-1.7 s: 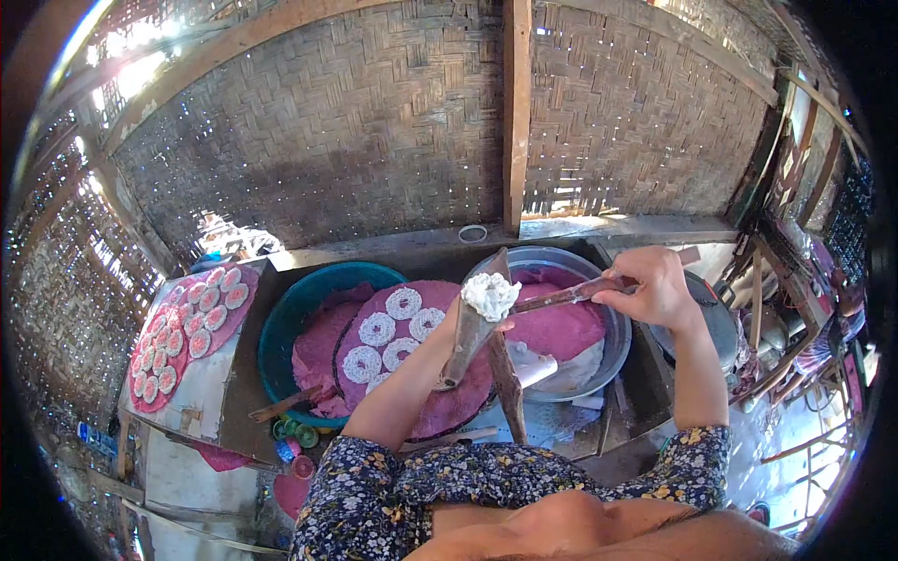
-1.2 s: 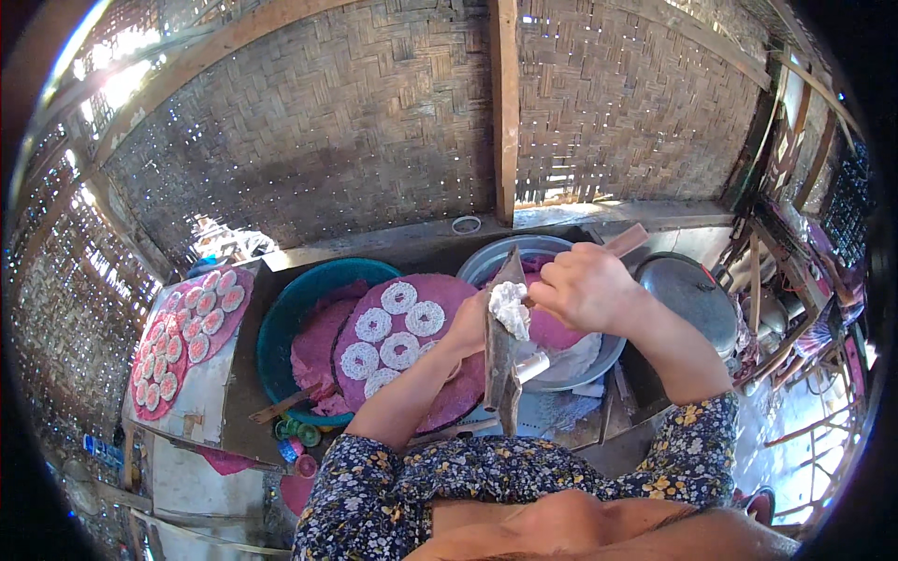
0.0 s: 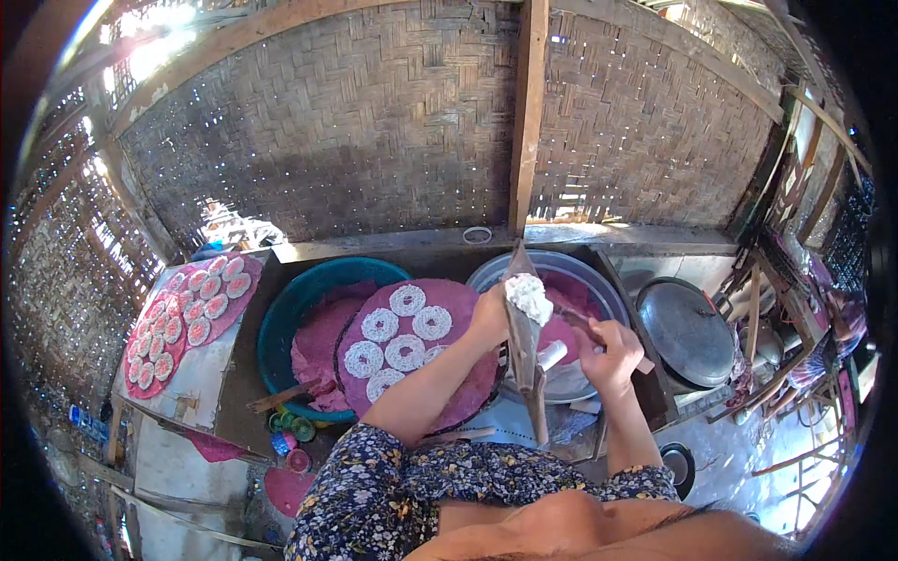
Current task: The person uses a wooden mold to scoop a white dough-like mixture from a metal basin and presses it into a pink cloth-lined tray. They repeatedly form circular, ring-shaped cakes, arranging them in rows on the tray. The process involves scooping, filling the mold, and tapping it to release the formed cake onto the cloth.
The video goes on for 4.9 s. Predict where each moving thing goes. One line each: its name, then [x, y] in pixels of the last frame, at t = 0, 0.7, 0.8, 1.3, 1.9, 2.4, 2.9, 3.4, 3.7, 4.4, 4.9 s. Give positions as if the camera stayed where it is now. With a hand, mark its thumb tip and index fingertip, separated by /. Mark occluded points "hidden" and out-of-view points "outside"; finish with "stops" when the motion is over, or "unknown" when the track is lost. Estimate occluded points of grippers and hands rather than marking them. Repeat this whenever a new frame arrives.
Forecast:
wooden dough press with metal barrel: [522, 320] [484, 301] [448, 295] [402, 334] [426, 356] [437, 316] [449, 332] [429, 342] [445, 336] [415, 336] [349, 366]
wooden plunger with white peg: [540, 372] [512, 376] [494, 369] [526, 338] [439, 319] [487, 287] [476, 285] [446, 319] [461, 312] [434, 313] [351, 368]
wooden dough spatula: [586, 328] [567, 345] [600, 347] [595, 362] [588, 382] stops
left hand: [520, 300]/[522, 287] [499, 308]/[499, 295] [476, 304]/[472, 289] [418, 337]/[423, 276] [448, 377]/[450, 328] [443, 351]/[451, 297] [397, 242]/[417, 209] [358, 271]/[380, 262] [376, 266]/[398, 261] [339, 257]/[378, 241] [373, 351]/[356, 320]
right hand: [579, 331]/[593, 327] [581, 356]/[595, 350] [601, 359]/[615, 355] [574, 345]/[493, 334] [451, 417]/[441, 345] [514, 367]/[485, 345] [541, 331]/[507, 344] [487, 337]/[484, 355] [498, 337]/[496, 348] [470, 348]/[464, 342] [469, 356]/[460, 335]

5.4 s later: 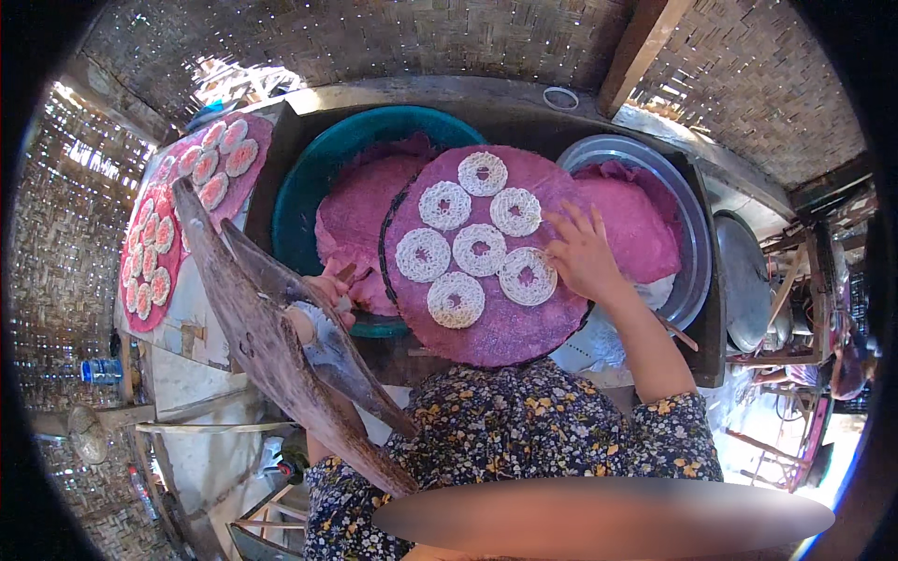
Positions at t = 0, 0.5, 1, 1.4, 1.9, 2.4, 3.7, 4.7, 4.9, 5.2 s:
wooden dough press with metal barrel: [320, 325] [336, 331] [339, 328] [338, 332] [339, 333] [341, 334] [340, 330] [339, 335] [337, 340] [329, 346]
wooden plunger with white peg: [274, 344] [291, 343] [293, 337] [292, 342] [289, 339] [289, 339] [289, 336] [289, 342] [288, 347] [277, 360]
white plastic shaping ring: [528, 276] [527, 276] [528, 276] [526, 276] [521, 275] [521, 275] [521, 275] [530, 273] [528, 275] [526, 301]
left hand: [358, 310]/[308, 268] [369, 309]/[321, 266] [367, 313]/[321, 270] [368, 312]/[324, 268] [369, 312]/[325, 270] [366, 318]/[323, 276] [364, 317]/[324, 276] [368, 316]/[331, 276] [367, 318]/[330, 279] [366, 322]/[331, 284]
right hand: [552, 260]/[553, 253] [554, 266]/[554, 257] [559, 263]/[563, 258] [537, 267]/[544, 234] [502, 306]/[499, 260] [504, 316]/[503, 281] [511, 306]/[513, 262] [560, 263]/[564, 258] [559, 264]/[563, 259] [561, 288]/[566, 286]

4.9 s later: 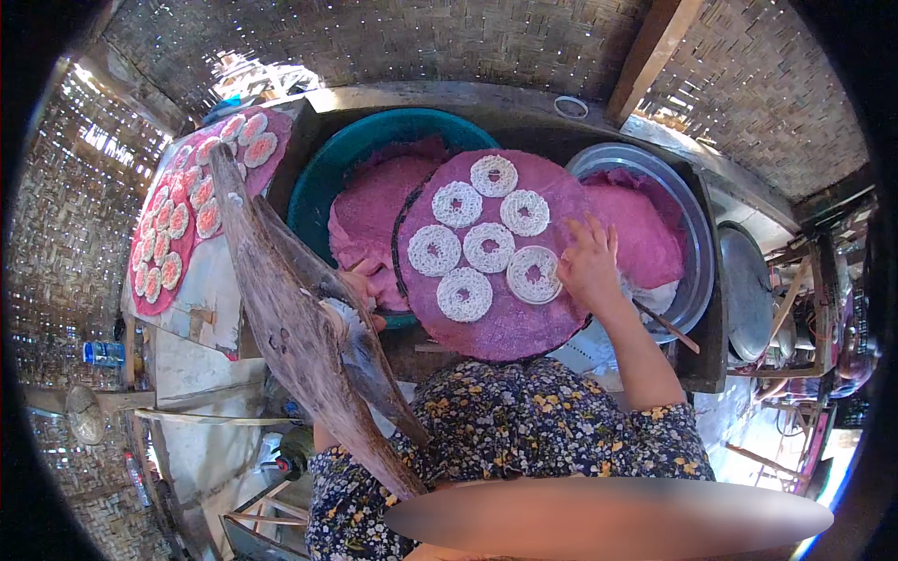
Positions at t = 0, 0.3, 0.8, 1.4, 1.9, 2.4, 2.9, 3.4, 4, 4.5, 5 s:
wooden dough press with metal barrel: [348, 325] [339, 331] [344, 341] [507, 299] [538, 308] [516, 303] [530, 307] [504, 254] [340, 330] [324, 332] [312, 329]
wooden plunger with white peg: [299, 330] [287, 341] [292, 352] [556, 259] [568, 279] [535, 271] [551, 292] [529, 227] [301, 330] [291, 336] [275, 337]
white plastic shaping ring: [535, 275] [532, 299] [511, 324] [511, 325] [511, 325] [511, 325] [511, 325] [511, 325] [510, 323] [569, 249] [570, 239]
left hand: [378, 305]/[345, 266] [377, 310]/[345, 271] [383, 313]/[351, 274] [429, 201]/[478, 169] [415, 201]/[466, 175] [387, 190]/[431, 165] [414, 205]/[463, 196] [409, 215]/[456, 177] [352, 292]/[338, 265] [337, 293]/[327, 271] [303, 294]/[303, 279]
right hand: [565, 266]/[570, 261] [566, 288]/[571, 286] [544, 310]/[552, 308] [611, 306]/[549, 320] [622, 287]/[591, 319] [589, 281]/[570, 314] [602, 305]/[588, 331] [567, 282]/[546, 280] [539, 309]/[551, 309] [600, 252]/[602, 254] [604, 240]/[608, 242]

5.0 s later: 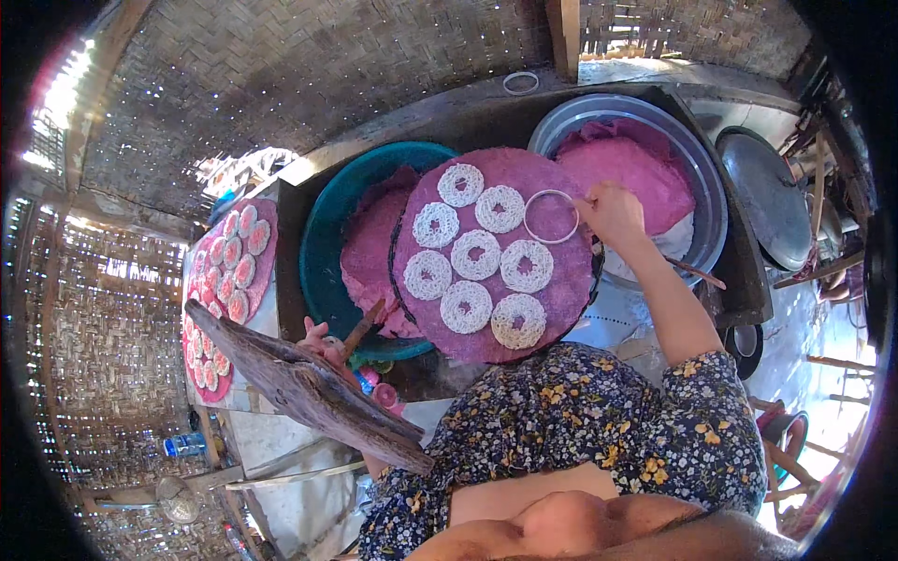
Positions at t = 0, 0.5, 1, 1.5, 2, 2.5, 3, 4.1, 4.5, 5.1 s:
wooden dough press with metal barrel: [334, 376] [338, 381] [334, 401] [333, 388] [336, 384] [342, 382] hidden [532, 301] [530, 282] [541, 268]
wooden plunger with white peg: [306, 390] [307, 391] [307, 411] [307, 406] [307, 399] [310, 397] [339, 371] [545, 287] [544, 271] [556, 253]
white plastic shaping ring: [551, 216] [555, 227] [555, 227] [549, 307] [541, 316] stops
left hand: [317, 351]/[316, 338] [321, 355]/[305, 337] [333, 369]/[321, 355] [335, 361]/[317, 351] [341, 359]/[328, 352] [344, 358]/[326, 348] [368, 343]/[362, 325] [409, 226]/[450, 206] [405, 207]/[451, 191] [532, 249]/[545, 239]
right hand: [585, 204]/[593, 203] [604, 292]/[603, 275] [540, 343]/[551, 332] [567, 289]/[578, 283] [593, 250]/[603, 246] [568, 296]/[584, 293] [548, 313]/[558, 286] [602, 292]/[607, 329] [603, 286]/[611, 307] [619, 297]/[616, 300]

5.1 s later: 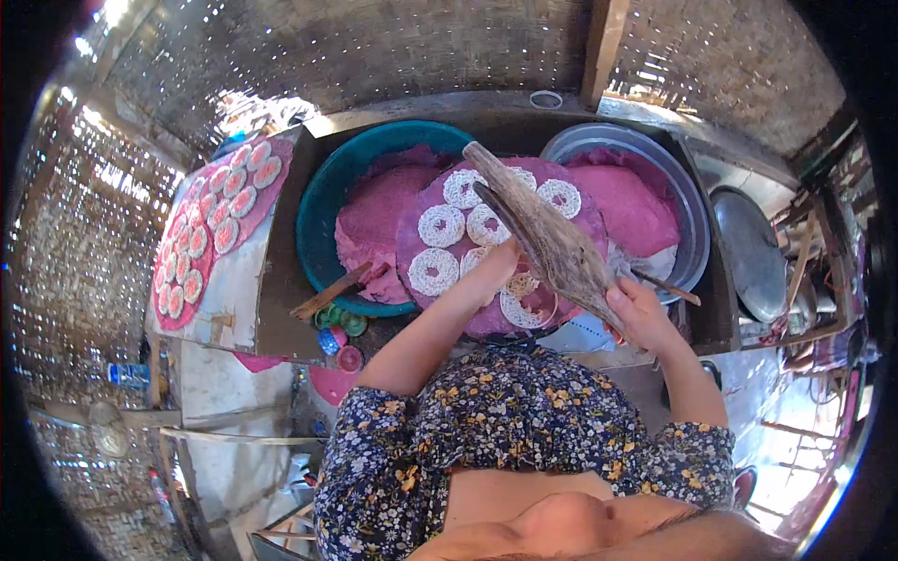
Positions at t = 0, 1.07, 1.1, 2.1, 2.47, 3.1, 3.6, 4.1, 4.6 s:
wooden dough press with metal barrel: [536, 255] [625, 239] [611, 283] [278, 294] [194, 336] [164, 348] [160, 330] [149, 323] [145, 317]
wooden plunger with white peg: [554, 243] [730, 108] [622, 189] [435, 216] [272, 276] [273, 332] [293, 351] [287, 366] [308, 365]
wooden dough spatula: [665, 286] hidden hidden [648, 275] [675, 264] [669, 277] [690, 258] [655, 281] [667, 272]
left hand: [532, 236]/[542, 234] [616, 162]/[607, 150] [605, 178]/[596, 165] [244, 276]/[268, 240] [176, 356]/[183, 324] [176, 362]/[178, 328] [183, 379]/[183, 331] [184, 395]/[179, 334] [174, 390]/[168, 312]
right hand: [607, 290]/[601, 299] [694, 159]/[734, 111] [685, 200]/[731, 157] [645, 283]/[647, 266] [690, 271]/[690, 268] [670, 290]/[670, 286] [700, 258]/[700, 255] [651, 282]/[647, 277] [661, 281]/[659, 275]

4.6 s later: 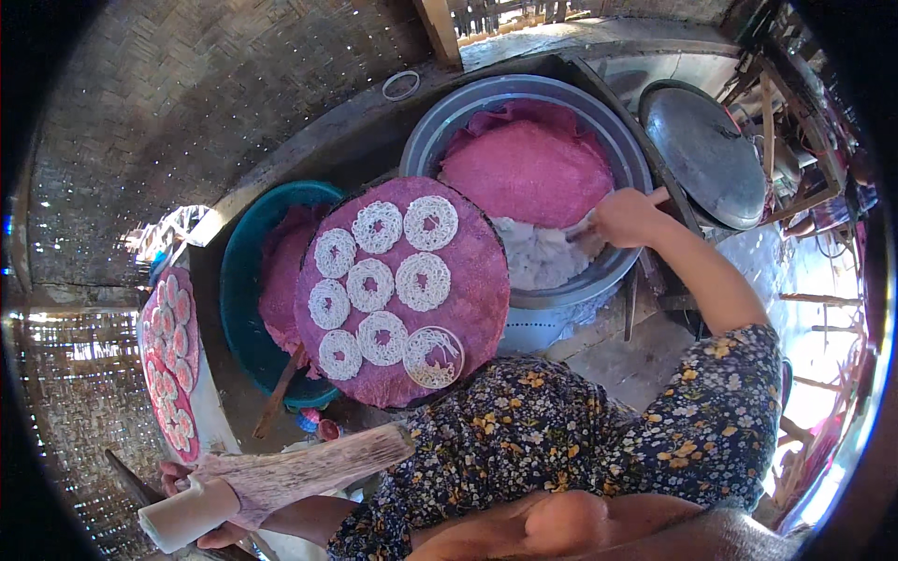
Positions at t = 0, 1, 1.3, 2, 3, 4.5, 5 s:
wooden dough press with metal barrel: [154, 502] [401, 297] [493, 280] [477, 246] [450, 254] [514, 247] [463, 236]
wooden plunger with white peg: [274, 477] [475, 329] [534, 296] [531, 296] [506, 308] [545, 276] [509, 299]
wooden dough spatula: [612, 217] [652, 173] [637, 147] [624, 150] [620, 130] [634, 153] [622, 174]
left hand: [197, 539]/[165, 488] [428, 289]/[397, 249] [516, 274]/[493, 212] [508, 238]/[488, 185] [467, 236]/[473, 193] [520, 231]/[500, 194] [484, 222]/[484, 198]
right hand: [604, 239]/[601, 231] [680, 204]/[666, 174] [662, 197]/[640, 142] [541, 236]/[548, 229] [635, 176]/[673, 141] [568, 232]/[589, 195] [635, 200]/[667, 158]

